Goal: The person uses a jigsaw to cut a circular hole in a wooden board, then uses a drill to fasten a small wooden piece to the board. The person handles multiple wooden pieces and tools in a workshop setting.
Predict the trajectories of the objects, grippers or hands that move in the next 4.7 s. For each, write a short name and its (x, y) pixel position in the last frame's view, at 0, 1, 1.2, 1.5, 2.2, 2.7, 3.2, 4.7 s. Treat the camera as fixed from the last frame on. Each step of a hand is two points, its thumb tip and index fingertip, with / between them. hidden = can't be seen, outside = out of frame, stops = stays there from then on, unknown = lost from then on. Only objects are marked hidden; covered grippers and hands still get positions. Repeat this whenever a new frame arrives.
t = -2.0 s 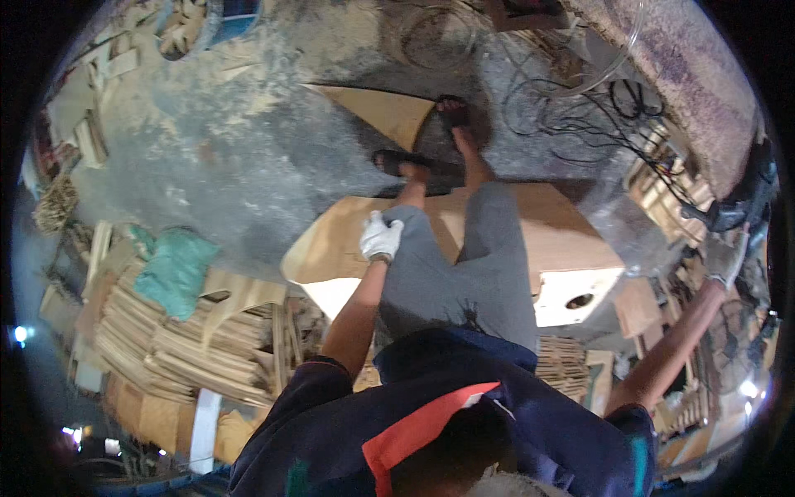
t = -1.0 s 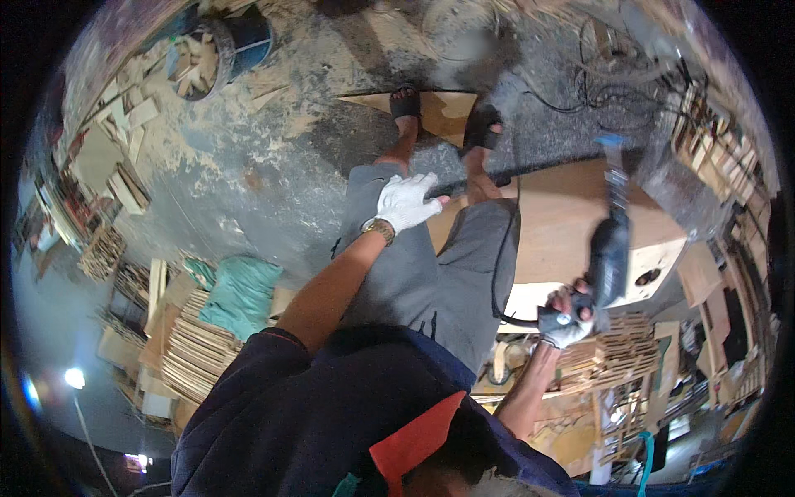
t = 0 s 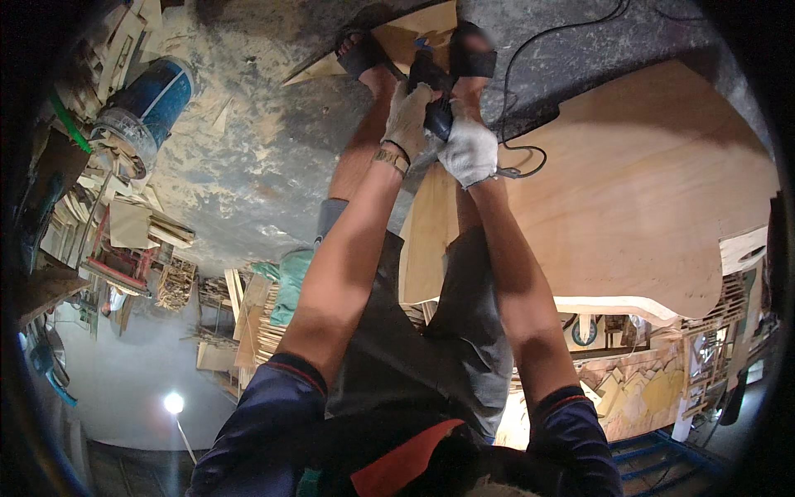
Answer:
right hand: (444, 133)/(447, 116) (438, 138)/(446, 120) (441, 143)/(446, 134) (439, 141)/(446, 137) (444, 139)/(451, 137) (447, 135)/(450, 128) (442, 132)/(454, 132) (446, 122)/(457, 95)

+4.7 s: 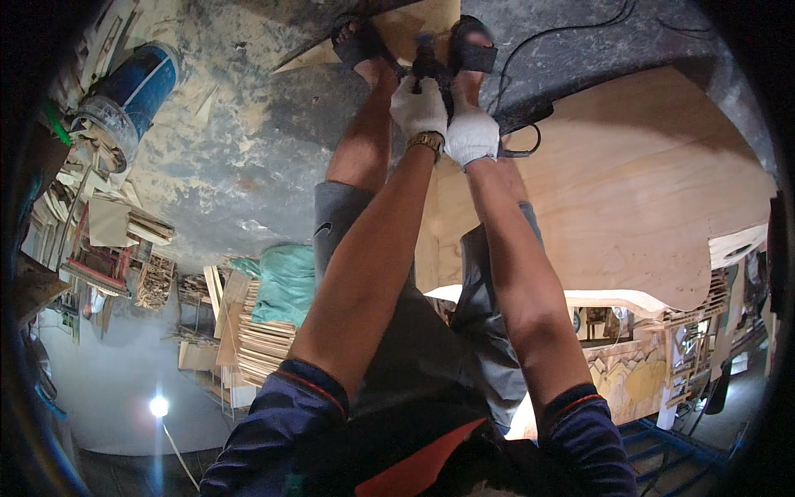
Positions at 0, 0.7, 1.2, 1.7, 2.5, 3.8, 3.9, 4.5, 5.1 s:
black corded drill with blue hole saw: (426, 67) (426, 65) (426, 63) (425, 62) (428, 61) (446, 88) (445, 87) (431, 105) (509, 143)
left hand: (426, 81)/(422, 81) (427, 77)/(422, 80) (425, 75)/(424, 77) (423, 75)/(423, 79) (429, 73)/(427, 78) (445, 89)/(439, 79) (444, 84)/(444, 79) (413, 81)/(436, 86) (395, 21)/outside
right hand: (444, 115)/(455, 89) (446, 112)/(455, 90) (442, 111)/(452, 78) (448, 109)/(453, 83) (453, 106)/(459, 73) (457, 96)/(462, 77) (457, 99)/(459, 77) (462, 138)/(458, 99) (492, 191)/(520, 160)

